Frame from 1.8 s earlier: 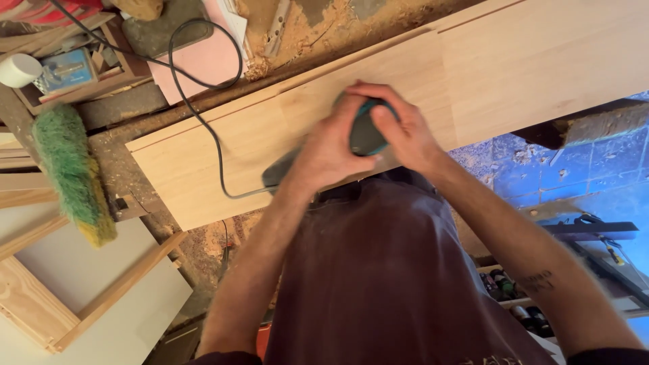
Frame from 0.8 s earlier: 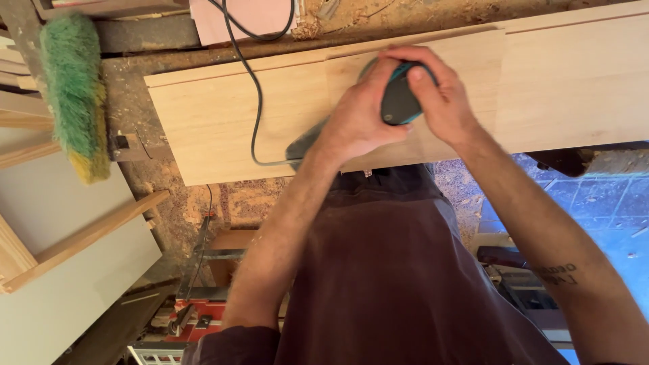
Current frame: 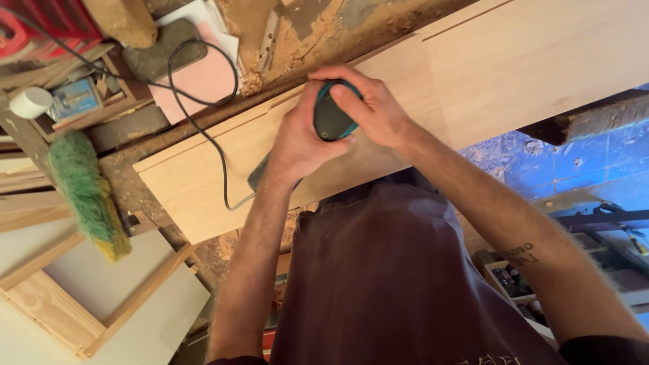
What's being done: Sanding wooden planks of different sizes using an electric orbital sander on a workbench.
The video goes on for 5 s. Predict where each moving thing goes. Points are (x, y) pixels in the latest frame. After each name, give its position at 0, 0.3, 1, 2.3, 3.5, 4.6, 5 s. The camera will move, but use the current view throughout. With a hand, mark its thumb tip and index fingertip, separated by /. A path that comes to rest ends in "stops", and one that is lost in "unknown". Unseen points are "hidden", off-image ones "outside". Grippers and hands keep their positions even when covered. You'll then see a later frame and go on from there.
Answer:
black and teal orbital sander: (332, 114) (419, 68) (316, 118) (414, 77) (248, 180) (432, 168) (333, 212)
left hand: (352, 137)/(331, 83) (428, 100)/(421, 27) (334, 142)/(313, 78) (427, 108)/(417, 39) (275, 198)/(243, 147) (437, 194)/(445, 129) (348, 232)/(343, 172)
right hand: (334, 88)/(313, 77) (437, 37)/(410, 27) (316, 91)/(299, 83) (426, 47)/(402, 38) (236, 165)/(226, 154) (451, 153)/(428, 131) (331, 205)/(316, 183)

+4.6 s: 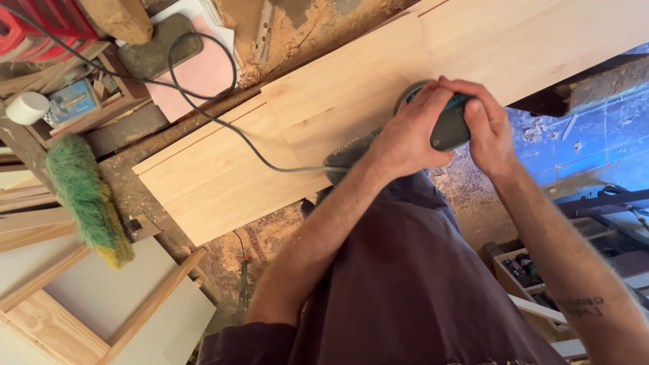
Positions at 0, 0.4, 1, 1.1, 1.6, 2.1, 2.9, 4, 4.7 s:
black and teal orbital sander: (446, 124) (347, 178) (257, 147) (265, 133) (374, 139) (447, 56) (384, 142) (334, 112) (315, 163)
left hand: (451, 155)/(455, 86) (363, 203)/(353, 140) (280, 169)/(252, 112) (289, 154)/(262, 95) (385, 165)/(378, 100) (449, 88)/(451, 16) (397, 169)/(388, 98) (351, 137)/(332, 74) (332, 188)/(318, 125)
right hand: (468, 97)/(441, 81) (346, 163)/(328, 146) (248, 130)/(237, 119) (260, 111)/(246, 102) (383, 118)/(362, 100) (471, 20)/(443, 10) (394, 116)/(369, 99) (338, 85)/(320, 76) (307, 152)/(293, 125)

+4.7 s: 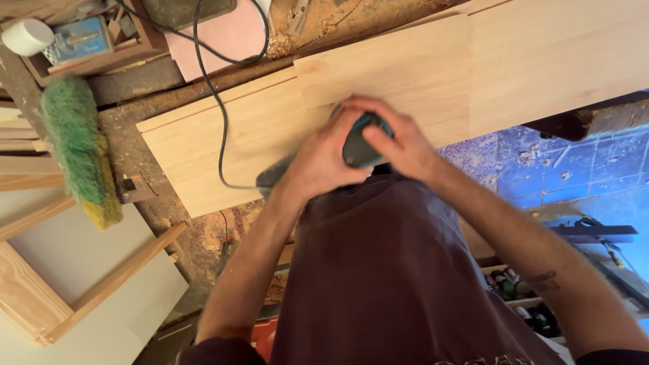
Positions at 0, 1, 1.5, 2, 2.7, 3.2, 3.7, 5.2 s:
black and teal orbital sander: (361, 142) (329, 187) (295, 89) (332, 168) (309, 103) (448, 61) (452, 139) (516, 54)
left hand: (370, 172)/(367, 104) (337, 207)/(330, 152) (308, 115)/(289, 62) (347, 195)/(334, 133) (329, 127)/(305, 68) (452, 92)/(455, 24) (447, 170)/(464, 107) (505, 91)/(529, 16)
right hand: (360, 128)/(347, 98) (323, 177)/(311, 150) (292, 62)/(288, 57) (326, 153)/(314, 129) (304, 80)/(291, 67) (467, 31)/(442, 19) (470, 120)/(450, 96) (555, 22)/(524, 5)

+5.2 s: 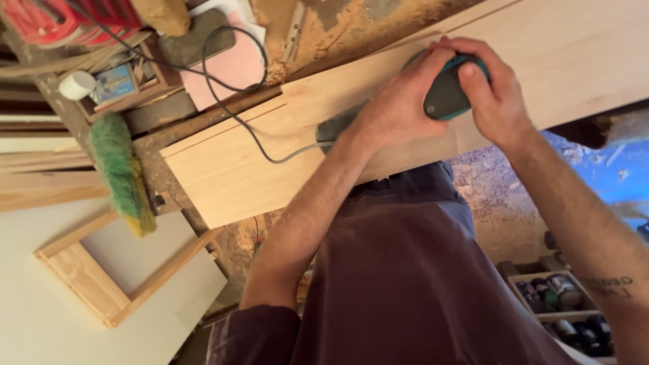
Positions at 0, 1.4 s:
black and teal orbital sander: (446, 91) (288, 218)
left hand: (447, 123)/(459, 53) (312, 236)/(290, 179)
right hand: (464, 68)/(447, 46) (277, 207)/(263, 187)

